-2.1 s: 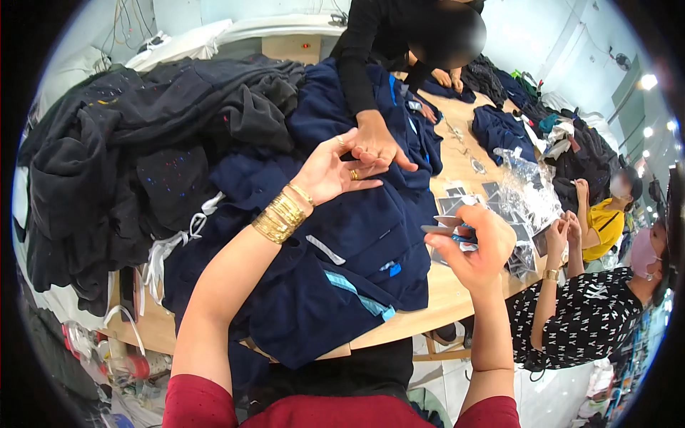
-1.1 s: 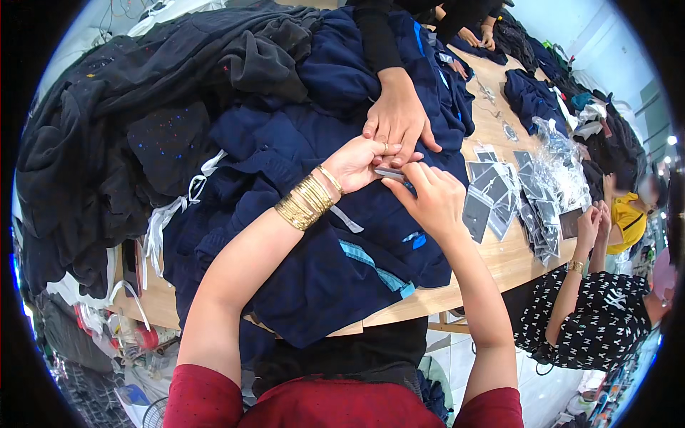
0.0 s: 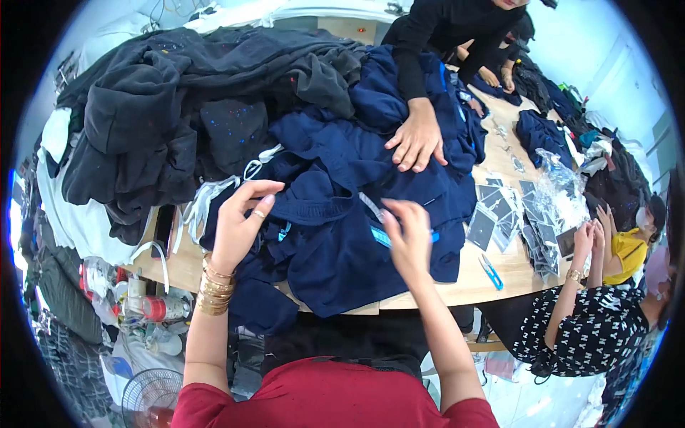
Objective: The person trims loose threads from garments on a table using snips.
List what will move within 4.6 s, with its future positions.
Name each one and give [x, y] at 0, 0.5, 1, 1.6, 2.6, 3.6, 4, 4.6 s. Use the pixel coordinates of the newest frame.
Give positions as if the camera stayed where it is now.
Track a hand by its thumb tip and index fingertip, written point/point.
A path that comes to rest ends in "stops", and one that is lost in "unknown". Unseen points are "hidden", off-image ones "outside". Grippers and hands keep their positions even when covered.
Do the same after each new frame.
navy sweatpants with light blue stripes: [337, 238] [332, 240] [353, 257] [355, 249] [352, 239] [363, 237] [364, 258] [488, 5]
left hand: [273, 198]/[279, 187] [312, 180]/[320, 157] [337, 227]/[351, 215] [370, 248]/[376, 248] [371, 245]/[364, 248] [363, 265]/[357, 239] [263, 222]/[282, 201] unknown
right hand: [385, 216]/[392, 203] [373, 219]/[362, 209] [433, 269]/[436, 266] [437, 281]/[441, 274] [414, 281]/[423, 264] [391, 273]/[395, 241] [479, 270]/[485, 242] unknown

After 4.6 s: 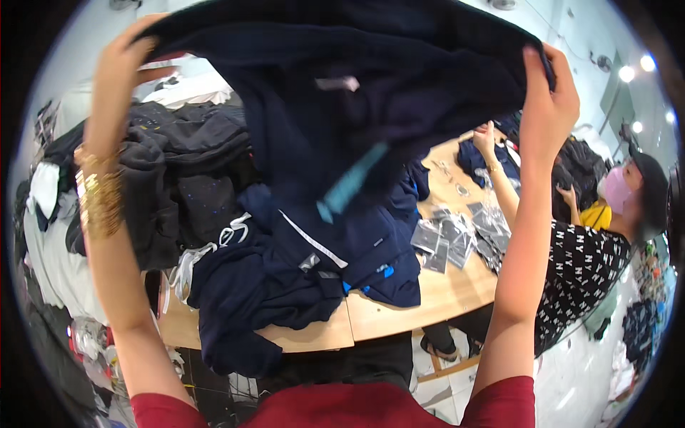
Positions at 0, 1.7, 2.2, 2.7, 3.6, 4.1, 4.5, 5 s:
navy sweatpants with light blue stripes: [342, 102] [344, 226] [344, 224] [341, 227] [348, 230] [346, 232] [343, 230] [337, 230]
left hand: [148, 48]/[172, 29] [293, 295]/[302, 288] [294, 295]/[302, 288] unknown
right hand: [521, 57]/[522, 53] [366, 336]/[367, 309] stops

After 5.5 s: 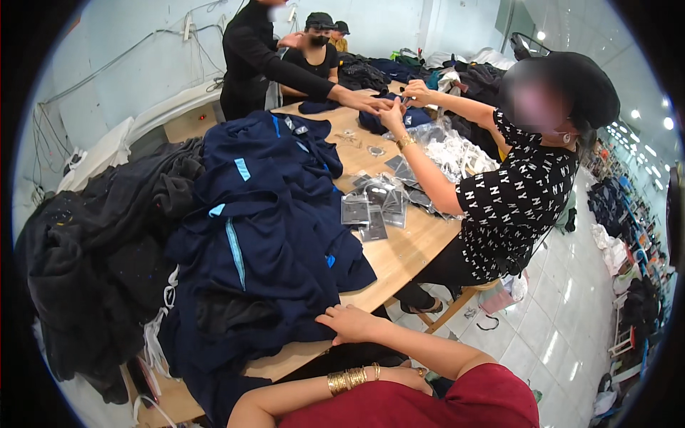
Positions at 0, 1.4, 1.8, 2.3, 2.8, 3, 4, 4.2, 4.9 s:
navy sweatpants with light blue stripes: [259, 255] [245, 267] stops
red-handled thread snips: hidden hidden hidden hidden hidden hidden [212, 396] [292, 345] hidden
left hand: [422, 397]/[419, 397] [258, 398]/[266, 384] [207, 421]/[206, 409] outside outside outside [236, 410]/[232, 412] [300, 378]/[292, 373] [317, 337]/[322, 333]
right hand: [336, 344]/[320, 320] [283, 307]/[279, 296] [281, 313]/[275, 303] [286, 290]/[282, 289] [372, 239]/[373, 237] [388, 240]/[389, 237] [286, 387]/[255, 351] [285, 365]/[277, 360] [349, 312]/[345, 307]

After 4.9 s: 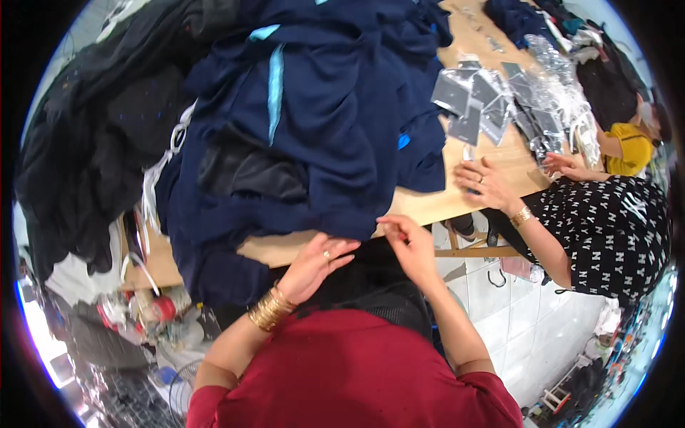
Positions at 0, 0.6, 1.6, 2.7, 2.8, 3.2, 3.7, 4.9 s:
blue-handled thread snips: hidden [471, 189] hidden [467, 187] [446, 178] [326, 227] [350, 273] [446, 140]
navy sweatpants with light blue stripes: [294, 128] [294, 128] [294, 128] [294, 128] [294, 128] [283, 133] [281, 156] [271, 163]
dark metal thread snips: hidden [310, 225] [233, 313] hidden hidden hidden hidden hidden
left hand: [339, 244]/[346, 238] [308, 224]/[327, 209] [232, 310]/[231, 308] [191, 323]/[199, 315] [172, 338]/[183, 328] [253, 251]/[263, 235] [252, 258]/[255, 254] [175, 239]/[168, 219]
right hand: [391, 225]/[387, 216] [363, 224]/[361, 197] [494, 155]/[500, 150] [501, 166]/[490, 160] [485, 150]/[472, 145] [335, 236]/[335, 196] [352, 277]/[341, 258] [441, 134]/[442, 135]

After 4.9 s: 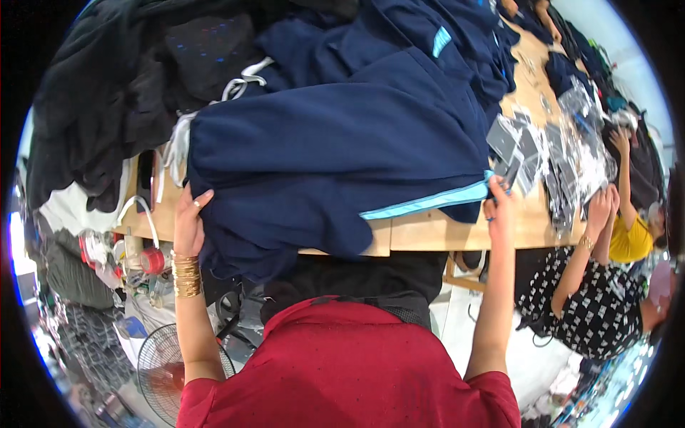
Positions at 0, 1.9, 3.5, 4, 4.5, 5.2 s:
blue-handled thread snips: [505, 184] hidden [589, 125] [587, 113] [589, 124] [550, 150]
navy sweatpants with light blue stripes: [337, 150] [357, 5] [361, 162] stops

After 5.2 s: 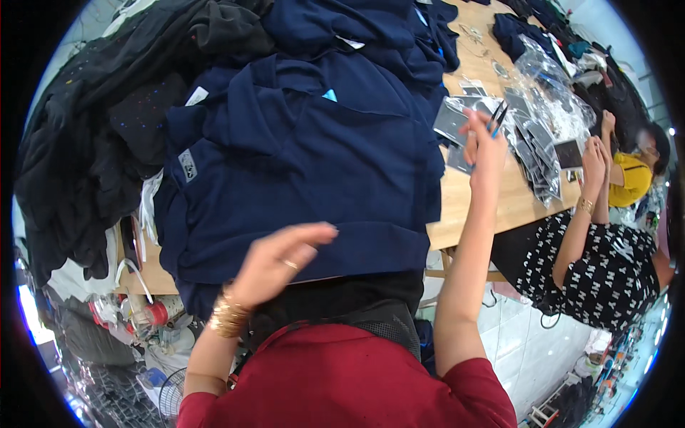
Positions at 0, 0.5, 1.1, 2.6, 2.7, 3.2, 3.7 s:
blue-handled thread snips: [496, 122] [454, 137] [464, 143] [455, 219] [453, 225] [466, 196] [479, 201]
navy sweatpants with light blue stripes: [305, 182] [290, 188] [270, 210] [289, 168] [293, 171] [290, 172] [306, 152]
left hand: [309, 249]/[325, 228] [180, 222]/[176, 222] [178, 244]/[174, 229] [183, 221]/[173, 221] [181, 227]/[172, 224] [147, 222]/[143, 214] [259, 231]/[260, 204]
right hand: [474, 111]/[466, 111] [438, 129]/[440, 133] [450, 140]/[443, 141] [436, 221]/[442, 215] [436, 226]/[441, 218] [464, 206]/[475, 188] [293, 210]/[298, 182]

